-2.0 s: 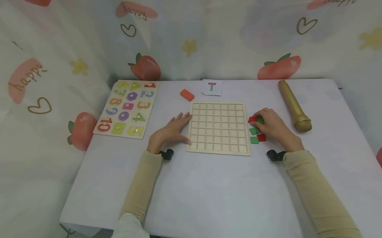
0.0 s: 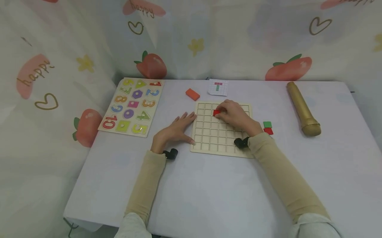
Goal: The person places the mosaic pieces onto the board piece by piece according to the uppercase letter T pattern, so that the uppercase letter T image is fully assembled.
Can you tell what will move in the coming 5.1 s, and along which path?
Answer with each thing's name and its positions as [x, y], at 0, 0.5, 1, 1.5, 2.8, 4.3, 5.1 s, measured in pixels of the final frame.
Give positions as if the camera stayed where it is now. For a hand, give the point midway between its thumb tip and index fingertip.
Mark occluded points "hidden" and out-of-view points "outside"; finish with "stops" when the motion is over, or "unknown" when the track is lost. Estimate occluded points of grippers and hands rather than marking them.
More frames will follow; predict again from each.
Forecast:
right hand: [222, 113] [221, 113] [223, 113] [231, 113] [269, 116] [273, 126] [274, 118]

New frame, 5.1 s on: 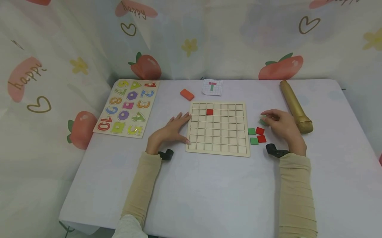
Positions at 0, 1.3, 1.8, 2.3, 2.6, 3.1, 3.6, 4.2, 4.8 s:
green square mosaic tile: [263, 122] [248, 113] [231, 112] [241, 113] [251, 116] [255, 119] stops
red square mosaic tile: [260, 131] [260, 131] [260, 131] [260, 131] [260, 131] [260, 131] [260, 131] [250, 121] [233, 114]
right hand: [267, 117] [255, 112] [239, 111] [248, 114] [258, 116] [265, 126] [265, 129] [257, 117] [242, 112]

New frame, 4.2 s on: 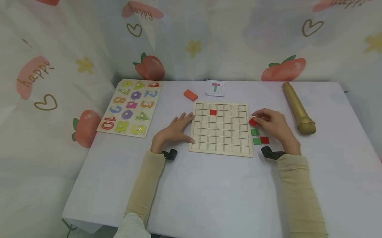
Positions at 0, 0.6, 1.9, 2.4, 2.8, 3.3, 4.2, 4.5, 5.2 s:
red square mosaic tile: [253, 122] [236, 114] [220, 112] stops
right hand: [260, 117] [245, 112] [229, 111] [231, 109] [244, 111] [255, 123] [264, 136] [268, 139] [270, 137]

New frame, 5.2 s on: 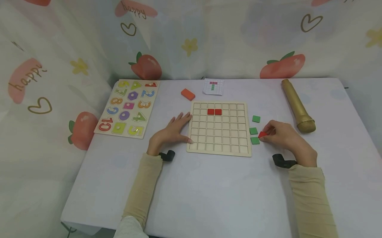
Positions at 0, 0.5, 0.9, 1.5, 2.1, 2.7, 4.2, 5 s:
red square mosaic tile: [262, 134] [261, 133] [255, 128] [235, 122] [222, 119] [219, 115] [226, 112] [226, 112]
right hand: [268, 136] [266, 131] [260, 127] [243, 122] [229, 120] [226, 115] [239, 114] [261, 123]

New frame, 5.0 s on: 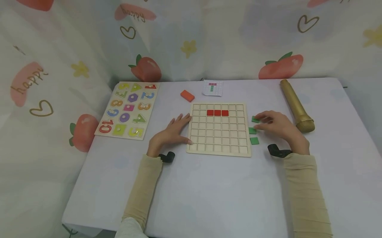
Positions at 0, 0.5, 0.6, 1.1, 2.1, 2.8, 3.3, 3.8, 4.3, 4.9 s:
green square mosaic tile: [254, 141] [254, 141] [254, 141] [254, 141] [254, 141] [254, 141] [254, 141] [254, 139] [254, 139] [246, 132]
right hand: [260, 123] [264, 130] [264, 132] [266, 132] [264, 131] [263, 131] [263, 136] [260, 139] [260, 140] [252, 133]

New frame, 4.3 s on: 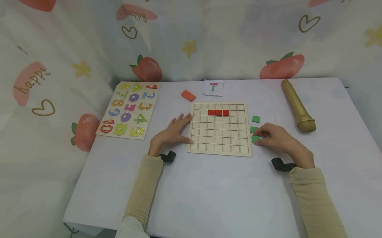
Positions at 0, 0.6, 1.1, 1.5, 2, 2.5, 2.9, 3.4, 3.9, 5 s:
green square mosaic tile: [255, 139] [247, 132] [232, 125] [224, 122] [219, 117] stops
right hand: [261, 140] [253, 133] [237, 126] [229, 124] [224, 118] [226, 119] [243, 114] [262, 113] [262, 119] [262, 119]

